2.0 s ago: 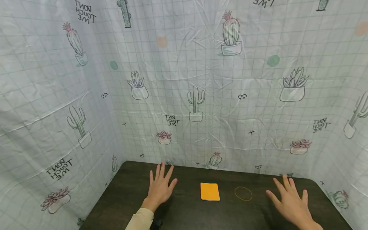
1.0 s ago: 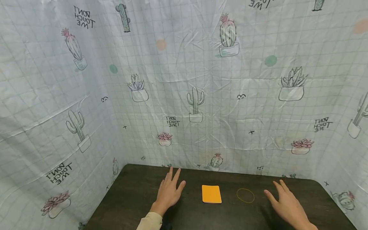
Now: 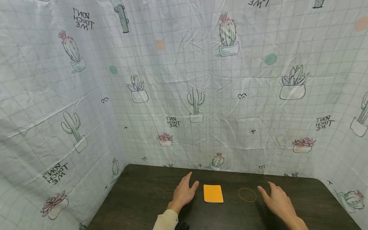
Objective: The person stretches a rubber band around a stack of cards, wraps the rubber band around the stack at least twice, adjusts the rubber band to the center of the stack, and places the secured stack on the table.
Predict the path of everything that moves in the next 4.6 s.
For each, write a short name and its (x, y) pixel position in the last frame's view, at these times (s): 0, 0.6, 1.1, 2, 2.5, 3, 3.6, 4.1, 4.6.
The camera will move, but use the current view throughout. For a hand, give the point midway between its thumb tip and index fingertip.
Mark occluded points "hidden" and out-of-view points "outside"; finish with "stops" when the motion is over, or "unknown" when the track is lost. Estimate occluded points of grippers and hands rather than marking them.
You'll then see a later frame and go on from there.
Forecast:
left hand: (201, 176) (208, 176) (210, 179) (212, 181) (211, 181) (211, 183) stops
right hand: (268, 183) (265, 183) (264, 187) (262, 192) stops

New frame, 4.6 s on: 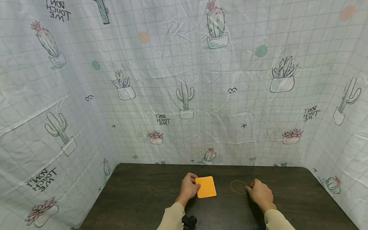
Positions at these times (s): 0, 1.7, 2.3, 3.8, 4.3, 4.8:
thin yellow rubber band: (239, 187) (239, 186) (242, 186) (240, 177) stops
right hand: (255, 187) (253, 185) (250, 179) (248, 175) (248, 174) (243, 172)

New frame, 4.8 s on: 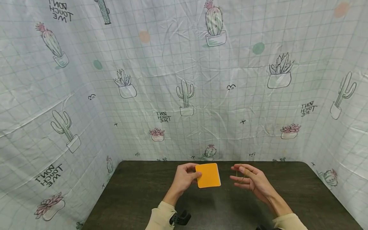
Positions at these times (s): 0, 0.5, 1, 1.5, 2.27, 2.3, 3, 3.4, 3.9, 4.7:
stack of orange square cards: (208, 175) (211, 174) (216, 176) (214, 176) (212, 171) (212, 171) (209, 167) (208, 166) (210, 167) (208, 163)
thin yellow rubber band: (239, 173) (236, 174) (226, 171) (224, 174) (218, 173) (218, 173) (214, 172) (212, 172) (211, 173) (214, 170)
left hand: (208, 169) (211, 168) (216, 170) (214, 169) (211, 165) (211, 165) (207, 163) (206, 162) (208, 163) (207, 160)
right hand: (242, 166) (237, 167) (228, 165) (224, 169) (222, 173) (222, 174) (218, 189) (215, 192) (211, 188) (229, 172)

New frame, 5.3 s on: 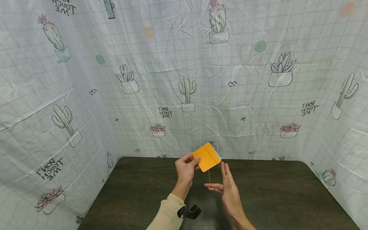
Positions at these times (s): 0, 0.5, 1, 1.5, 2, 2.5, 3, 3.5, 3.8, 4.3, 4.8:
stack of orange square cards: (206, 157) (206, 159) (209, 165) (211, 170) (211, 173) (214, 177) (214, 178) (213, 176) (211, 171) (209, 168) (209, 168)
thin yellow rubber band: (212, 166) (211, 166) (212, 170) (215, 174) (215, 176) (217, 179) (218, 179) (217, 177) (215, 172) (213, 168) (213, 169)
left hand: (205, 154) (206, 155) (208, 159) (211, 163) (212, 165) (214, 169) (214, 170) (213, 167) (211, 164) (210, 161) (210, 161)
right hand: (232, 167) (229, 166) (227, 169) (226, 170) (224, 168) (222, 168) (220, 170) (222, 169) (223, 168) (221, 170) (223, 171)

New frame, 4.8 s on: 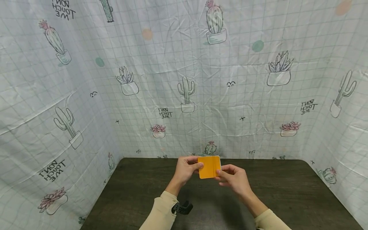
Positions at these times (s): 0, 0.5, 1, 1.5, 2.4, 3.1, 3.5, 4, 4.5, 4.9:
left hand: (209, 160) (210, 161) (211, 162) (219, 158) (215, 158) (222, 171) (219, 172) (217, 157) (216, 160) (217, 170)
right hand: (223, 169) (224, 165) (225, 162) (223, 163) (223, 163) (229, 157) (228, 157) (223, 162) (226, 158) (228, 156)

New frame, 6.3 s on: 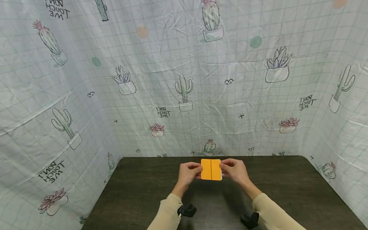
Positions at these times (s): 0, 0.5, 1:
stack of orange square cards: (211, 169) (212, 177) (212, 183)
thin yellow rubber band: (211, 169) (212, 177) (212, 183)
left hand: (209, 166) (209, 174) (210, 180)
right hand: (226, 164) (226, 173) (226, 179)

